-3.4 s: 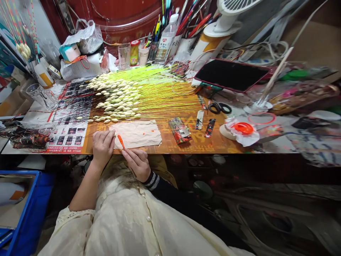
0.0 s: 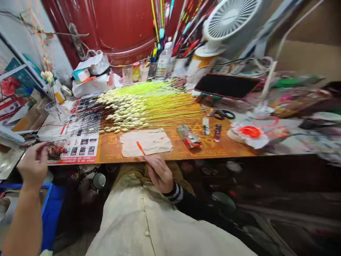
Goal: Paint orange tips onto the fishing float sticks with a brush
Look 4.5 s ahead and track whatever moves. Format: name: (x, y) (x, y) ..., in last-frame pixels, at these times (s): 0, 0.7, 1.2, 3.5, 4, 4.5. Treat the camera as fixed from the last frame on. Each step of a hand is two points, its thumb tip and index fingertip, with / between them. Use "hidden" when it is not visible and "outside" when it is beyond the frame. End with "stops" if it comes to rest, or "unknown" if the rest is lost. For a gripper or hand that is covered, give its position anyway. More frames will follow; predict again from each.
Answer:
orange-tipped paintbrush: (145, 156) (188, 145) (193, 145) hidden hidden (181, 153)
fishing float with cream body and thin stem: hidden hidden (120, 120) (130, 149) (128, 150) (127, 151)
right hand: (150, 167)/(145, 158) (188, 148)/(184, 138) (192, 148)/(188, 139) unknown

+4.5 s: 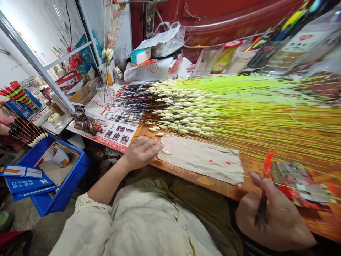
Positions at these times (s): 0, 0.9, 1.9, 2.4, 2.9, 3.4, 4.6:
orange-tipped paintbrush: (264, 193) outside hidden hidden hidden hidden hidden
fishing float with cream body and thin stem: (167, 152) (175, 141) (179, 140) (174, 141) (169, 145) (168, 145) (180, 141)
left hand: (155, 154)/(162, 147) (246, 161)/(259, 158) (244, 159)/(258, 154) (245, 161)/(254, 156) (244, 168)/(239, 164) (243, 165)/(241, 161) (245, 160)/(256, 154)
right hand: (243, 189)/(262, 176) (338, 222)/outside unknown

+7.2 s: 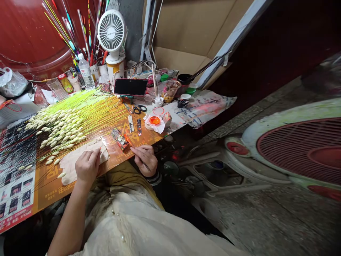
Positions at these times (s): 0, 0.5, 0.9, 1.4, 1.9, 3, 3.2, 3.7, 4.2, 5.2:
orange-tipped paintbrush: hidden hidden hidden (129, 158) (129, 156) (129, 156) (129, 156) (126, 159) (127, 158) (121, 162)

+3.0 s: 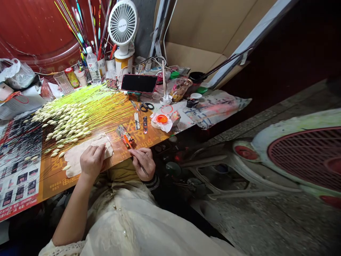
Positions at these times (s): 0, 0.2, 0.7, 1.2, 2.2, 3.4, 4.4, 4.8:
orange-tipped paintbrush: (134, 153) (134, 153) (131, 155) (133, 154) (126, 158) hidden (121, 161) (120, 164)
left hand: (104, 150)/(106, 146) (104, 150)/(106, 146) (105, 150)/(106, 147) (104, 150)/(105, 146) (104, 150)/(106, 147) (105, 151)/(106, 148) (105, 151)/(106, 148) (100, 154)/(101, 151)
right hand: (134, 157)/(131, 151) (135, 158)/(132, 151) (133, 160)/(128, 154) (133, 159)/(129, 152) (128, 163)/(123, 156) unknown

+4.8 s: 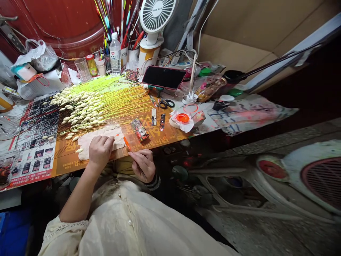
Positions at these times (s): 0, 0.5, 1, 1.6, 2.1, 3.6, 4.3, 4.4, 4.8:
orange-tipped paintbrush: (132, 154) (127, 155) (125, 154) (126, 153) (118, 158) (118, 157) (114, 161) (113, 161) (112, 160)
left hand: (113, 141)/(114, 139) (98, 148)/(100, 144) unknown
right hand: (134, 161)/(130, 153) (128, 163)/(124, 155) (127, 162)/(122, 154) (128, 162)/(124, 154) (122, 166)/(117, 159) (122, 165)/(115, 157) (118, 168)/(111, 161) stops

